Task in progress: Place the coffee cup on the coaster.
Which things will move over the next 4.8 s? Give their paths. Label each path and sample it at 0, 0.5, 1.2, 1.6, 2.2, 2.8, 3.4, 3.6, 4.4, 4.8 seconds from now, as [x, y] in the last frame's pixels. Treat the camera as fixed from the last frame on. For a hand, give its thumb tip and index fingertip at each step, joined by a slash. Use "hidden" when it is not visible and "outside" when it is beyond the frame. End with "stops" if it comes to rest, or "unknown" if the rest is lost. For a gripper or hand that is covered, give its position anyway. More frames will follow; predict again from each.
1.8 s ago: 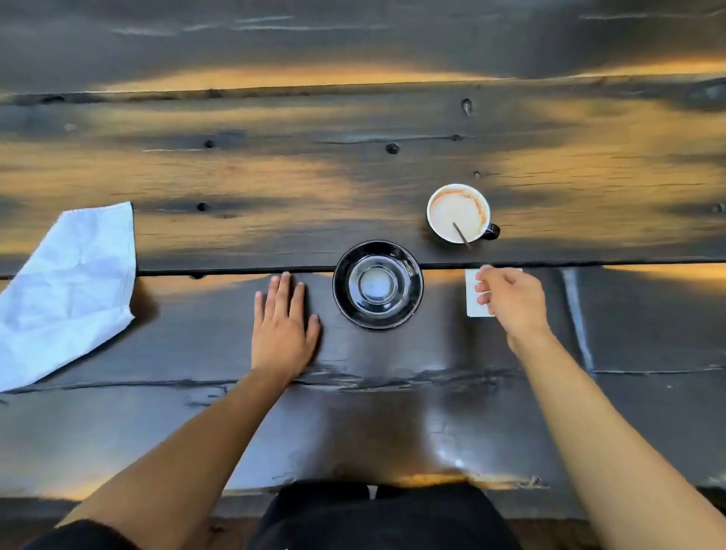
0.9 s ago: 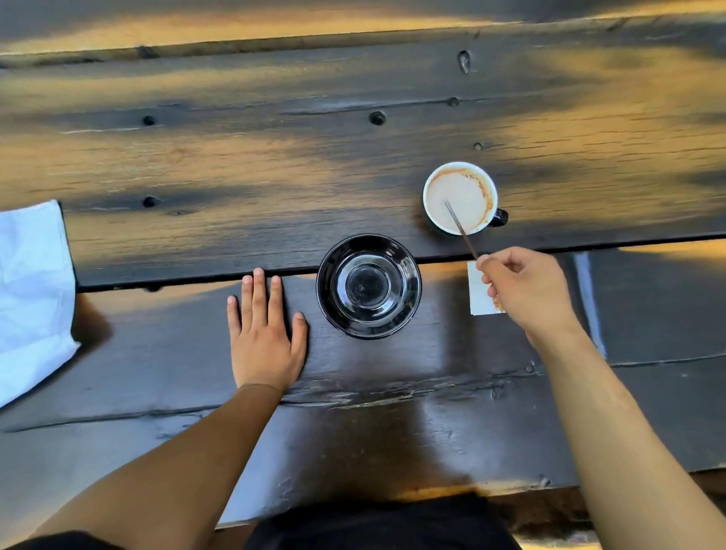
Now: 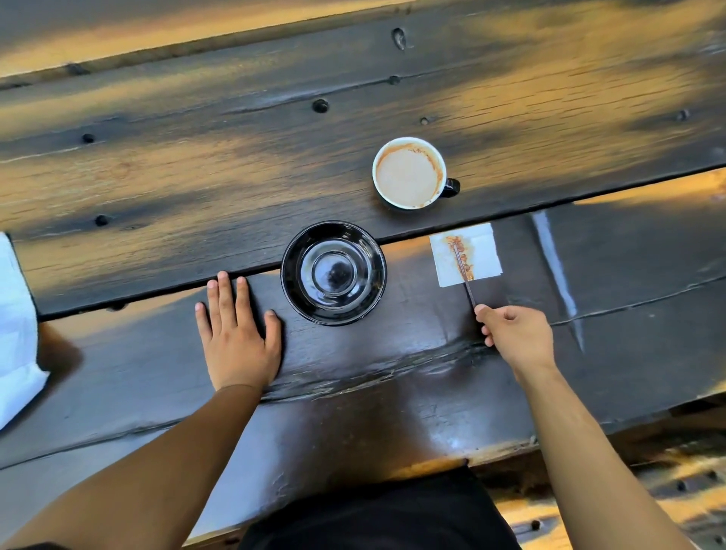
black coffee cup with white interior: [408, 175] [408, 175] [403, 178] [379, 189] [333, 261] [333, 267] stops
left hand: [263, 312]/[233, 281] [262, 313]/[233, 281] [263, 313]/[232, 281] [264, 312]/[232, 281] [265, 311]/[233, 280] [265, 312]/[232, 280] [265, 311]/[232, 280] [265, 311]/[233, 280] [265, 312]/[233, 281] [268, 357]/[245, 324]
right hand: [480, 306]/[481, 329] [476, 195]/[458, 187] [445, 188]/[452, 207] [424, 203]/[431, 223] [378, 257]/[392, 279] [377, 259]/[390, 279] [372, 257]/[374, 280] [373, 257]/[377, 278] [408, 269]/[397, 269] [412, 354]/[404, 332]

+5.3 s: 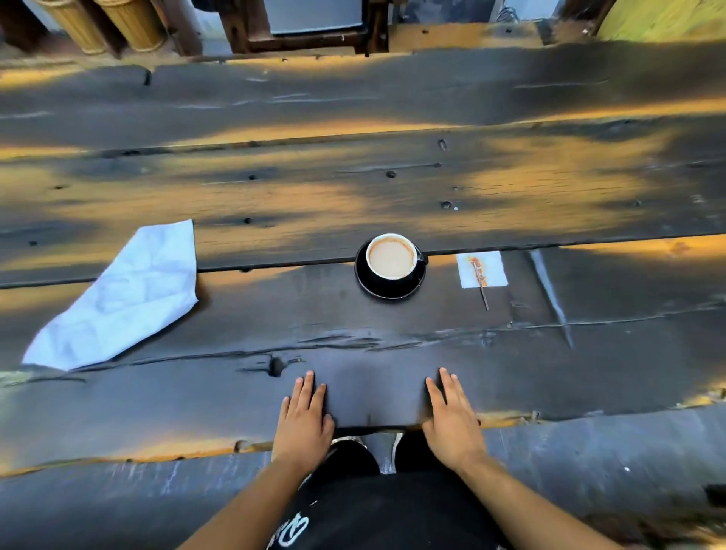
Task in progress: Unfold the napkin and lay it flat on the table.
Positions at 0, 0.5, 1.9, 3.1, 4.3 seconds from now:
white cloth napkin: [125, 297] [125, 297] [125, 297] [125, 297] [102, 283]
left hand: [328, 414]/[323, 388] [325, 500]/[325, 513] [142, 519]/[135, 535] [14, 397]/[23, 390] outside
right hand: [437, 421]/[432, 380] [466, 462]/[465, 476] [300, 495]/[299, 508] [189, 407]/[184, 422] [161, 254]/[164, 257]

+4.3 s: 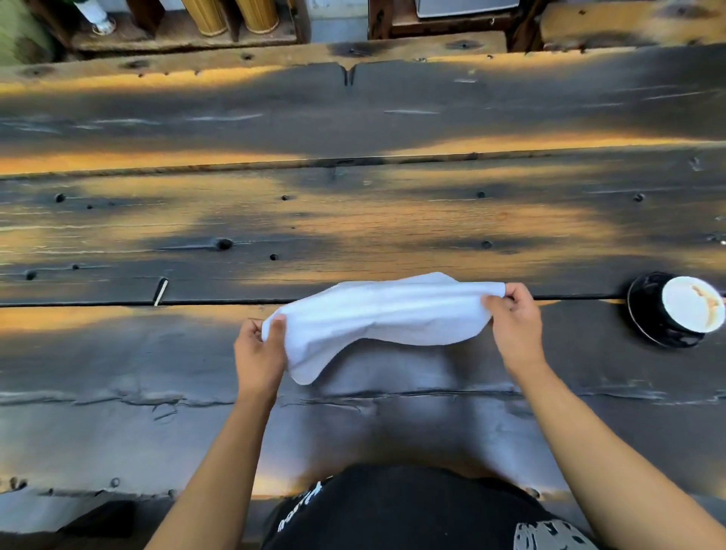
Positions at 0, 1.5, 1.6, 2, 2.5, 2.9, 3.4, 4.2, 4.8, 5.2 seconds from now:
white cloth napkin: [383, 314] [388, 277] [387, 208] [379, 152] [372, 306] [376, 321] stops
left hand: [277, 317]/[272, 337] [294, 223]/[286, 226] [271, 144]/[267, 146] [255, 181]/[261, 191] [291, 376]/[293, 384] [292, 390]/[287, 400] [315, 301]/[305, 279] [323, 265]/[309, 239] stops
right hand: [485, 299]/[489, 302] [476, 226]/[474, 222] [499, 144]/[493, 136] [509, 173]/[502, 160] [470, 368]/[465, 371] [474, 393]/[475, 405] [394, 298]/[397, 284] [372, 257]/[374, 236] [374, 248]/[382, 223] [361, 258]/[362, 237]

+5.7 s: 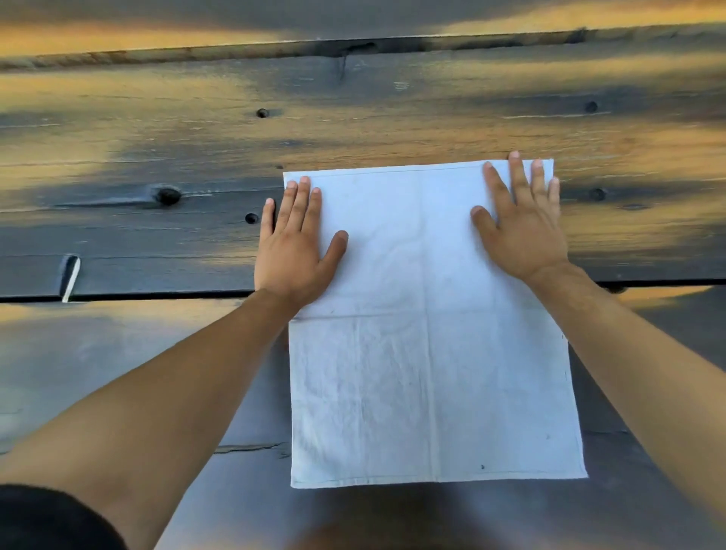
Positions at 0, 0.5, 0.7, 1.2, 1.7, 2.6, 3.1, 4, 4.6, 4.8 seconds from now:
white cloth napkin: [428, 314] [427, 319] [428, 320] [426, 319] [426, 319] [429, 327] [428, 324] [430, 325] stops
left hand: [337, 231]/[309, 189] [315, 294]/[302, 253] [327, 295]/[299, 249] [331, 296]/[300, 248] [328, 295]/[299, 249] [327, 374]/[315, 327] [330, 374]/[315, 326] [331, 375]/[315, 327] [311, 489]/[304, 471] [306, 490]/[304, 473]
right hand: [480, 208]/[496, 169] [339, 289]/[343, 249] [356, 295]/[360, 253] [452, 282]/[468, 245] [424, 296]/[432, 254] [339, 370]/[343, 326] [514, 365]/[530, 323] [515, 369]/[527, 324] [582, 487]/[577, 453] [588, 490]/[574, 463]

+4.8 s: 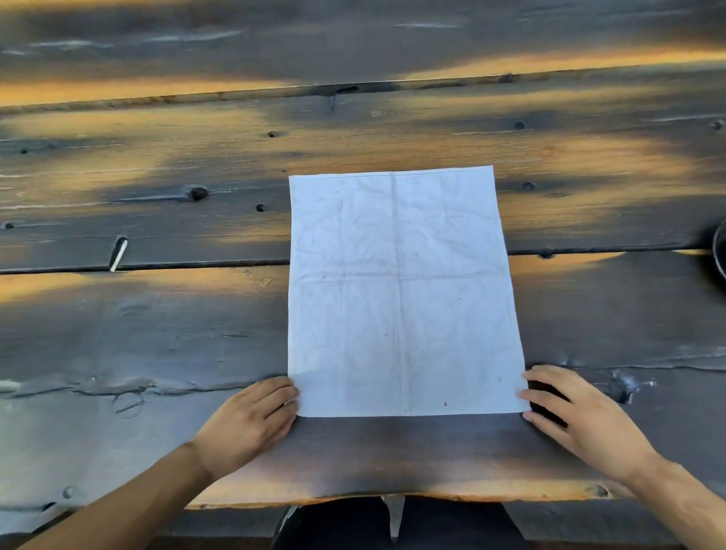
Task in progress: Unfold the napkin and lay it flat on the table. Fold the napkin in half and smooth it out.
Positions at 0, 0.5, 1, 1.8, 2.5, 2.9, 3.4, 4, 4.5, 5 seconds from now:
white cloth napkin: [400, 284] [406, 304] [409, 257] [399, 254] [398, 250] [401, 255] stops
left hand: [297, 414]/[295, 404] [274, 376]/[276, 383] [288, 217]/[293, 218] [295, 201]/[291, 208] [296, 209]/[287, 204] [311, 236]/[304, 208] [314, 232]/[303, 203] [314, 235]/[303, 205] [310, 227]/[299, 197] [317, 276]/[305, 241]
right hand: [530, 409]/[522, 395] [567, 389]/[556, 395] [543, 220]/[536, 218] [500, 195]/[496, 196] [486, 196]/[494, 189] [319, 234]/[322, 209] [439, 230]/[453, 200] [330, 239]/[336, 213] [442, 231]/[455, 205] [349, 271]/[353, 240]

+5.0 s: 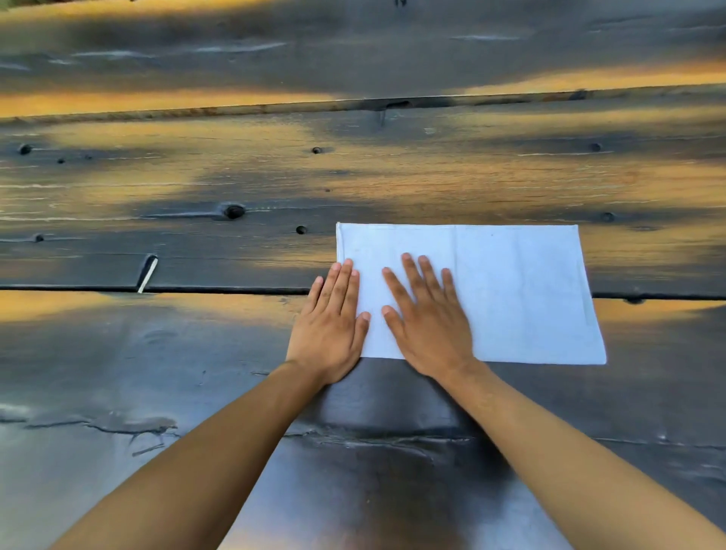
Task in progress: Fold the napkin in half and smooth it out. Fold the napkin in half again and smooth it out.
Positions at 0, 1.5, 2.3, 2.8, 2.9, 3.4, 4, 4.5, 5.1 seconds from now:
white cloth napkin: [462, 291] [459, 292] [420, 345] [393, 361] [391, 356] [377, 314] [379, 303] [374, 301] [371, 308]
left hand: [363, 310]/[350, 269] [364, 310]/[346, 268] [455, 468]/[459, 446] [380, 468]/[381, 459] [360, 457]/[358, 455] [301, 305]/[305, 330] [298, 278]/[299, 298] [296, 288]/[288, 294] [330, 316]/[300, 287]
right hand: [399, 307]/[403, 271] [587, 329]/[604, 313] [502, 443]/[494, 488] [519, 443]/[514, 429] [516, 429]/[511, 420] [442, 261]/[437, 275] [418, 229]/[423, 246] [420, 227]/[429, 234] [353, 299]/[355, 257]

